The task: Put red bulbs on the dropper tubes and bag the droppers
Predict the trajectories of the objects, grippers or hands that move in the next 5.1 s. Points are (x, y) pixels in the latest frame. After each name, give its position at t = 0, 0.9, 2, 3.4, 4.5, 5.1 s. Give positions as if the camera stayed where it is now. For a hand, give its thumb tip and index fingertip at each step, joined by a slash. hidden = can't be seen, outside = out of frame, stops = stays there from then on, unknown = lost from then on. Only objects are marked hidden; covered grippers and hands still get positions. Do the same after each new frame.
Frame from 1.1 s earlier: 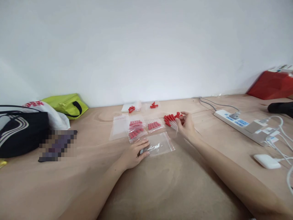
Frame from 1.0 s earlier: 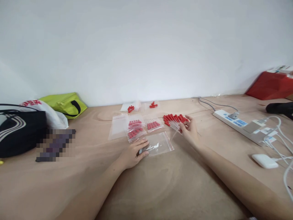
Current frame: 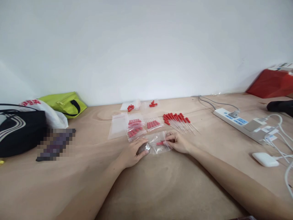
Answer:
dropper with red bulb: hidden (178, 129) (157, 143) stops
dropper with red bulb: hidden hidden hidden (177, 128) (157, 139) (155, 141)
right hand: (164, 142)/(164, 145) (179, 123)/(180, 115) (167, 132)/(171, 138) (176, 126)/(181, 119) (163, 139)/(162, 138) (174, 121)/(173, 119)

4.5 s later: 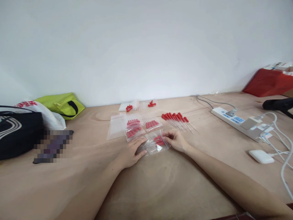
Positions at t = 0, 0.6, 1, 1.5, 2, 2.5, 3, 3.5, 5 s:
dropper with red bulb: hidden hidden (175, 120) (176, 126) (167, 131) (158, 135) (154, 139) (153, 139) hidden
right hand: (162, 138)/(160, 138) (173, 121)/(172, 118) (174, 121)/(172, 119) (175, 125)/(182, 115) (169, 127)/(171, 126) (161, 135)/(163, 134) (161, 134)/(159, 136) (168, 122)/(167, 121) (172, 130)/(178, 125)

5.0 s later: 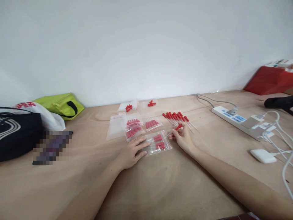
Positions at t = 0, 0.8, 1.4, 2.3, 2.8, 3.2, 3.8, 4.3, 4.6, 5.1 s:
clear zip bag: (156, 143) (155, 143) (157, 146) (153, 121) stops
clear zip bag: hidden hidden hidden (116, 123) (103, 118) (160, 151) (159, 147) (159, 145) stops
dropper with red bulb: (174, 130) (156, 136) (155, 138) hidden hidden hidden hidden hidden hidden hidden
dropper with red bulb: hidden hidden hidden hidden hidden hidden hidden hidden (175, 118) (182, 128)
left hand: (145, 152)/(150, 145) (146, 152)/(149, 142) (146, 153)/(150, 142) (116, 132)/(114, 131) (100, 127)/(101, 125) (146, 145)/(152, 141) (150, 151)/(153, 144) (149, 152)/(152, 144) (148, 152)/(152, 143) (149, 154)/(152, 145)
right hand: (172, 129)/(178, 125) (162, 139)/(163, 139) (160, 137)/(163, 136) (159, 115)/(162, 117) (164, 126)/(166, 125) (170, 133)/(169, 140) (177, 128)/(175, 129) (170, 119)/(171, 119) (170, 117)/(171, 116) (182, 125)/(188, 118)

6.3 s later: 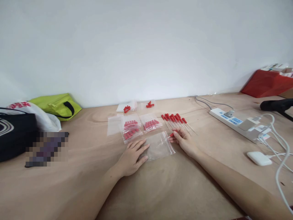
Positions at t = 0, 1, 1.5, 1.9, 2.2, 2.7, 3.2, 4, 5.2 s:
dropper with red bulb: (168, 137) (179, 133) (167, 139) (164, 141) (159, 146) (159, 145) (160, 145) (160, 148) (160, 148)
dropper with red bulb: hidden hidden hidden hidden hidden hidden hidden (168, 119) (166, 138)
right hand: (175, 131)/(174, 131) (184, 124)/(183, 124) (171, 135)/(171, 135) (168, 142)/(169, 139) (165, 143)/(166, 143) (164, 148)/(162, 142) (167, 140)/(168, 143) (168, 120)/(170, 113) (167, 138)/(170, 134)

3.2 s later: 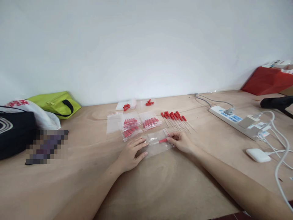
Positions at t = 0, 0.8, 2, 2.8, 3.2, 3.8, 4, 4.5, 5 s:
dropper with red bulb: hidden (167, 117) (165, 136) (158, 143) stops
dropper with red bulb: hidden hidden hidden hidden (173, 119) (179, 127) (179, 127) (180, 128) (166, 136)
right hand: (166, 138)/(167, 141) (167, 118)/(169, 111) (167, 136)/(169, 132) (172, 121)/(172, 119) (170, 121)/(170, 117) (177, 126)/(183, 121) (177, 125)/(184, 122) (178, 126)/(184, 123) (167, 136)/(170, 133)

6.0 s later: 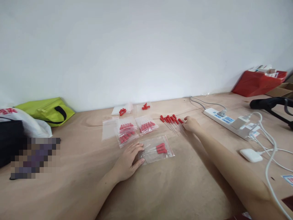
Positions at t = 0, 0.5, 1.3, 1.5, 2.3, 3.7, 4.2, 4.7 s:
dropper with red bulb: (184, 125) (178, 128) (169, 135) (163, 138) (158, 142) (154, 144) stops
dropper with red bulb: hidden hidden (179, 125) (179, 125) (179, 125) (179, 126) (184, 121) (176, 130)
left hand: (143, 159)/(145, 152) (143, 159)/(145, 150) (142, 159)/(145, 148) (142, 158)/(145, 147) (143, 158)/(145, 146) (143, 158)/(148, 148) stops
right hand: (183, 124)/(184, 120) (177, 127)/(181, 120) (170, 132)/(173, 131) (165, 138)/(168, 136) (164, 141)/(163, 140) (182, 129)/(181, 127) (185, 127)/(186, 119) (173, 130)/(181, 122)

